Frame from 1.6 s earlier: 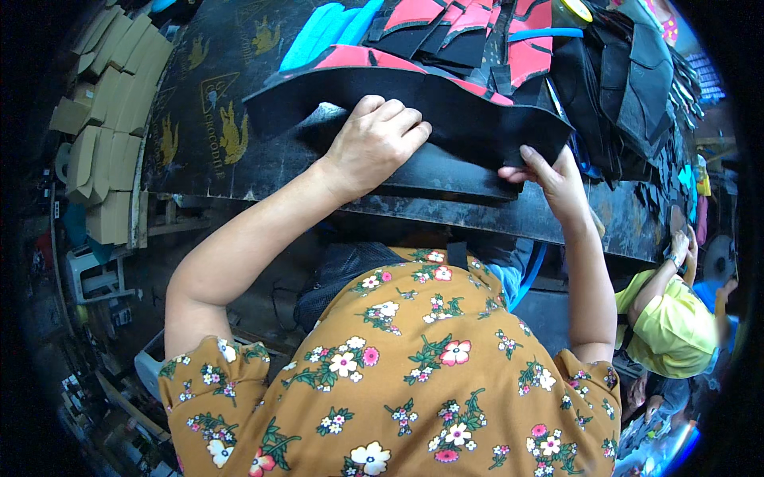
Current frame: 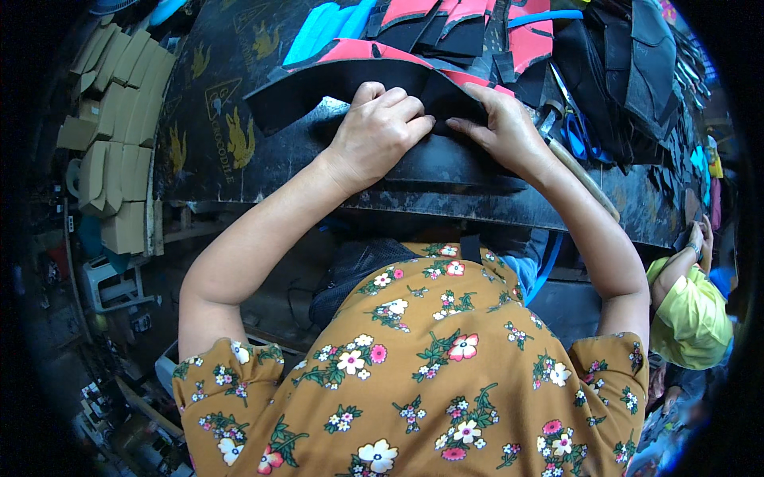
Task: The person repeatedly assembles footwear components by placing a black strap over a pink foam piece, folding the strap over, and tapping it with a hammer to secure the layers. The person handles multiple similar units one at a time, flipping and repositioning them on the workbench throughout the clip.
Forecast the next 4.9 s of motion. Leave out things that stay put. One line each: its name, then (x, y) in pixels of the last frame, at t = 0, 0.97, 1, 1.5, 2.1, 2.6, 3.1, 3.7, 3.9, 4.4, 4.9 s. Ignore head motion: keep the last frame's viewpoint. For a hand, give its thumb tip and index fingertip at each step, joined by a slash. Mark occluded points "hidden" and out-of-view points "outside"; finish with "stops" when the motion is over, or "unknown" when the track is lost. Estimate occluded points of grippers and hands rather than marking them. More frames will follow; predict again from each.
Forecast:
black and pink shoe upper: (412, 81) (410, 82) (405, 79) (388, 85) (385, 84) (382, 84) (386, 85) (387, 85) (381, 83) (377, 85) (380, 89)
left hand: (416, 129)/(427, 123) (430, 136)/(442, 129) (434, 137)/(444, 129) (411, 140)/(425, 126) (414, 135)/(422, 127) (416, 135)/(422, 129) (419, 139)/(432, 125) (437, 135)/(446, 122) (429, 135)/(437, 123) (425, 134)/(436, 124) (439, 134)/(453, 124)
right hand: (451, 125)/(454, 97) (458, 126)/(454, 100) (458, 125)/(454, 98) (431, 125)/(425, 92) (449, 128)/(440, 93) (444, 124)/(438, 92) (448, 119)/(434, 86) (465, 129)/(456, 93) (460, 125)/(448, 101) (452, 126)/(449, 96) (456, 123)/(450, 83)

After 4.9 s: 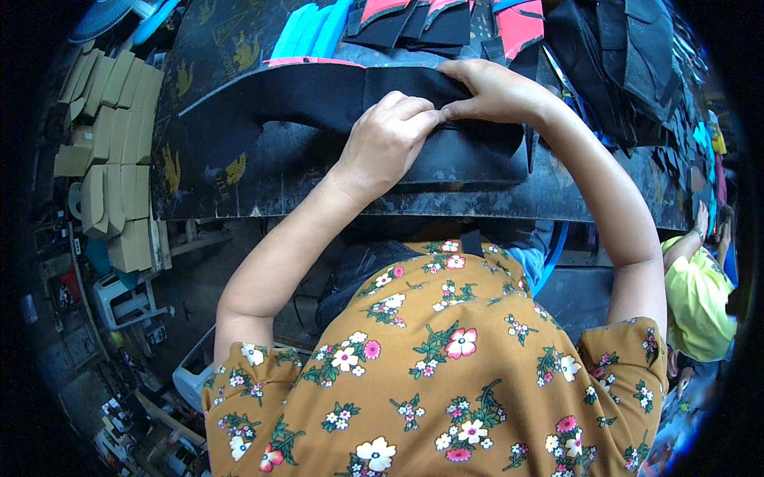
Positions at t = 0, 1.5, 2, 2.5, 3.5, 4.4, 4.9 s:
black and pink shoe upper: (362, 88) (360, 92) (357, 93) (359, 101) (358, 97) (478, 96) (474, 87)
left hand: (426, 129)/(439, 117) (424, 135)/(431, 124) (418, 139)/(433, 126) (432, 145)/(451, 128) (380, 144)/(393, 121) (392, 176)/(404, 166) (330, 73)/(305, 50)
right hand: (443, 115)/(435, 73) (454, 127)/(442, 87) (452, 123)/(444, 84) (481, 102)/(499, 89) (495, 169)/(507, 118) (482, 138)/(472, 120) (471, 133)/(465, 119)

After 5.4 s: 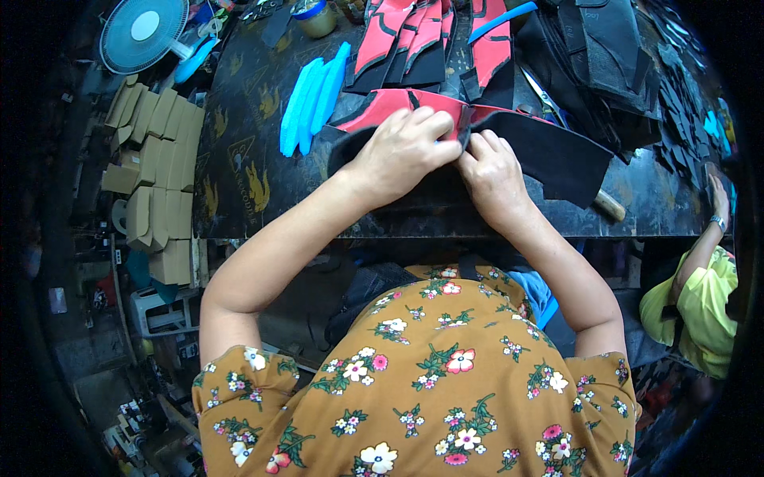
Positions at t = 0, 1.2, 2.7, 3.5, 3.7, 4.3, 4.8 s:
left hand: (439, 160)/(443, 153) (430, 142)/(433, 114) (436, 137)/(437, 107) (389, 179)/(385, 149) (419, 154)/(410, 129) (431, 168)/(437, 163) (424, 159)/(426, 127)
right hand: (462, 168)/(460, 161) (468, 161)/(450, 147) (454, 164)/(440, 147) (469, 164)/(462, 156) (466, 162)/(460, 155) (464, 165)/(459, 159) (461, 162)/(452, 152)

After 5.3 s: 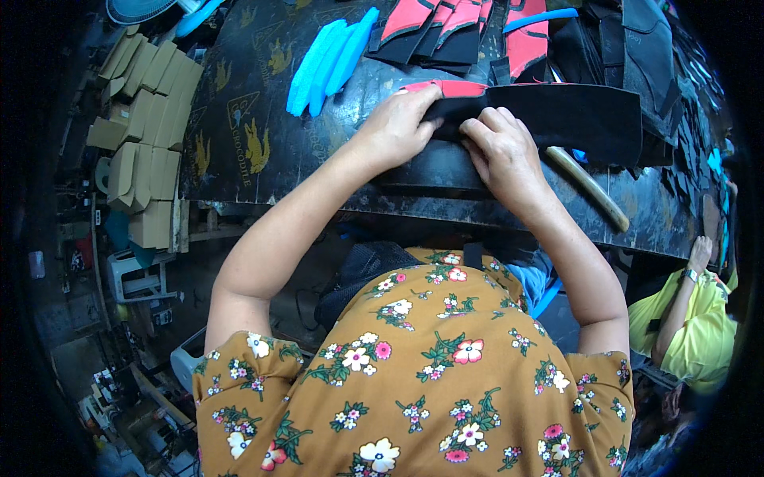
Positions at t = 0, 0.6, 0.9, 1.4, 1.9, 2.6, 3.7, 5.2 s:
black and pink shoe upper: (495, 100) (496, 102) (495, 101) (497, 101) (503, 116) (501, 119) (492, 104) (497, 115)
wooden-handled hammer: (574, 171) (574, 171) (574, 171) (574, 171) (574, 171) (574, 171) (574, 171) (566, 148)
left hand: (437, 122)/(438, 100) (433, 122)/(434, 94) (430, 124)/(427, 103) (430, 120)/(425, 97) (405, 113)/(391, 112) (380, 104)/(370, 99) (475, 103)/(464, 87) (483, 92)/(472, 91)
right hand: (472, 144)/(463, 131) (460, 147)/(448, 130) (464, 148)/(452, 134) (458, 151)/(439, 128) (461, 161)/(440, 139) (422, 171)/(413, 131) (465, 178)/(464, 143) (550, 174)/(561, 149)

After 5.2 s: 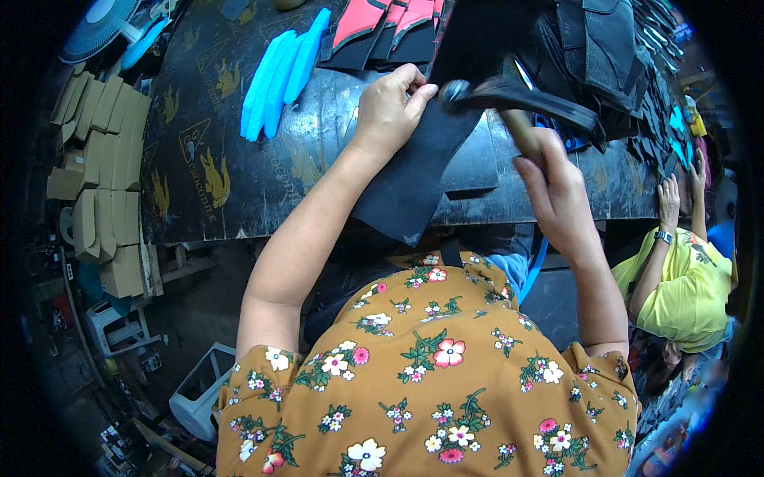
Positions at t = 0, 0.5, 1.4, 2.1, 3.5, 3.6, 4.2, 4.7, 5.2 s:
black and pink shoe upper: (451, 110) (425, 104) (426, 132) (428, 152) (396, 164) (394, 166) (389, 171) (349, 148) (379, 191)
wooden-handled hammer: (525, 134) (483, 166) (515, 156) (487, 144) (487, 136) (501, 109) (499, 130) (524, 128) (588, 136)
left hand: (434, 89)/(422, 89) (408, 71)/(395, 74) (402, 103)/(392, 99) (413, 187)/(418, 167) (362, 187)/(359, 175) (358, 187)/(354, 174) (348, 187)/(346, 173) (311, 171)/(320, 151) (400, 162)/(393, 151)
right hand: (513, 163)/(522, 136) (494, 182)/(502, 160) (507, 175)/(509, 149) (489, 164)/(499, 151) (488, 164)/(500, 151) (502, 139)/(511, 124) (497, 155)/(509, 144) (522, 151)/(529, 142) (535, 155)/(534, 130)

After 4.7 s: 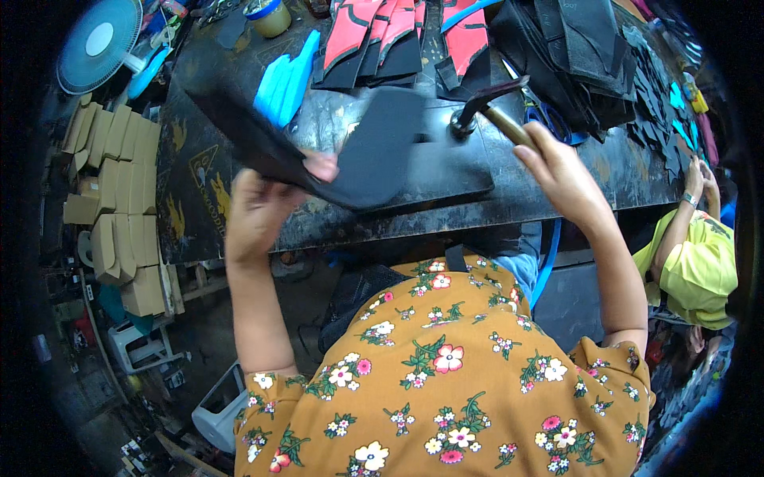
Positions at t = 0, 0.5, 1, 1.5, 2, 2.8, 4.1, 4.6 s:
black and pink shoe upper: (340, 167) (381, 204) (385, 202) (385, 132) (362, 131) (373, 114) outside outside
wooden-handled hammer: (511, 129) (557, 131) (517, 140) (562, 109) (484, 154) (536, 144) (519, 117) (519, 117)
left hand: (308, 191)/(315, 172) (398, 175)/(392, 164) (398, 177)/(392, 167) (377, 106)/(382, 81) (317, 80)/(291, 80) (311, 86)/(306, 74) outside/(308, 98) (451, 61)/(443, 36)
right hand: (519, 151)/(526, 141) (526, 155)/(525, 129) (521, 162)/(531, 149) (563, 141)/(565, 124) (494, 182)/(498, 164) (538, 163)/(545, 137) (469, 24)/(467, 4) (473, 23)/(478, 15)

